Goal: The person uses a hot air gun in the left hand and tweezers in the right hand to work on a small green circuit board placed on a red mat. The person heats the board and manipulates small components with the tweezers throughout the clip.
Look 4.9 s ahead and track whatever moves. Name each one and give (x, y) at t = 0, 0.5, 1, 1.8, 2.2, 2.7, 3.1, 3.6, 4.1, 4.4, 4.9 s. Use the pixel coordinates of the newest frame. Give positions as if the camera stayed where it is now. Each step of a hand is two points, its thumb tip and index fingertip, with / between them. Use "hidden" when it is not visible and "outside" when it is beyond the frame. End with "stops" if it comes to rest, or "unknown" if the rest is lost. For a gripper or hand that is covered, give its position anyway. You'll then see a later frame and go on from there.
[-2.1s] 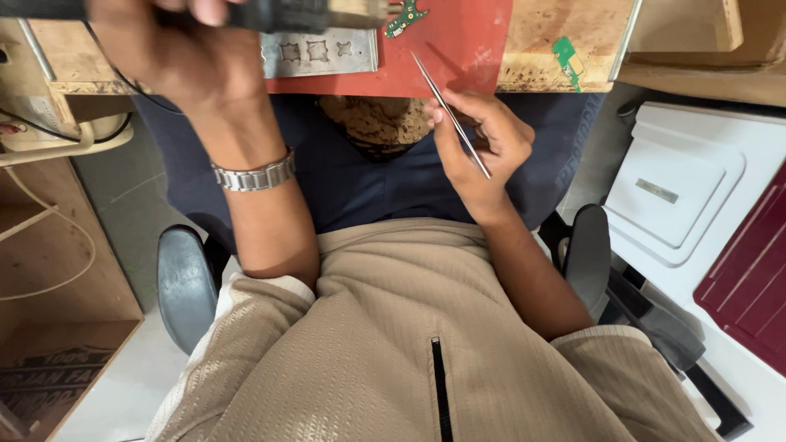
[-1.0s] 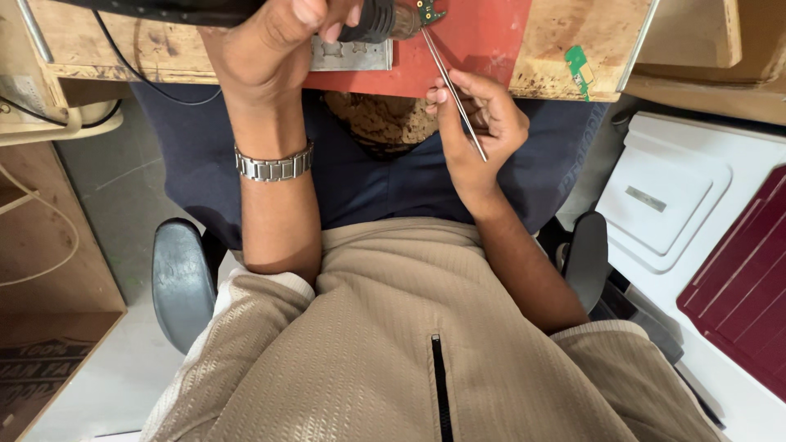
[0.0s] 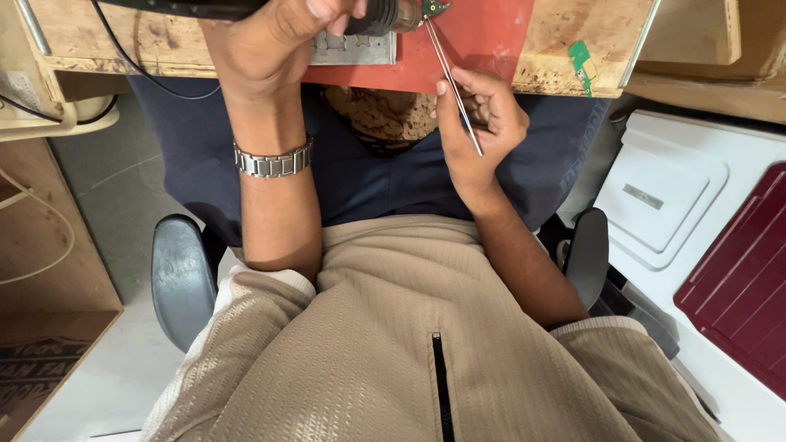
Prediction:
metal tweezers: (454, 88) (464, 92) (459, 91) (457, 88) (459, 88) (481, 92) (484, 79) (478, 83) (471, 78) (468, 85) (463, 85)
left hand: (319, 6)/outside (323, 1)/outside (332, 4)/(335, 5) (348, 10)/outside (344, 10)/(344, 5) (330, 13)/(330, 7) (332, 8)/(332, 7) (341, 10)/(339, 1) (341, 11)/outside (336, 12)/outside (320, 13)/(324, 7)
right hand: (442, 84)/(456, 72) (453, 88)/(464, 80) (449, 86)/(460, 79) (448, 85)/(458, 75) (450, 84)/(462, 76) (472, 86)/(483, 82) (476, 67)/(482, 67) (471, 71)/(477, 72) (464, 68)/(471, 68) (458, 71)/(467, 73) (453, 76)/(464, 71)

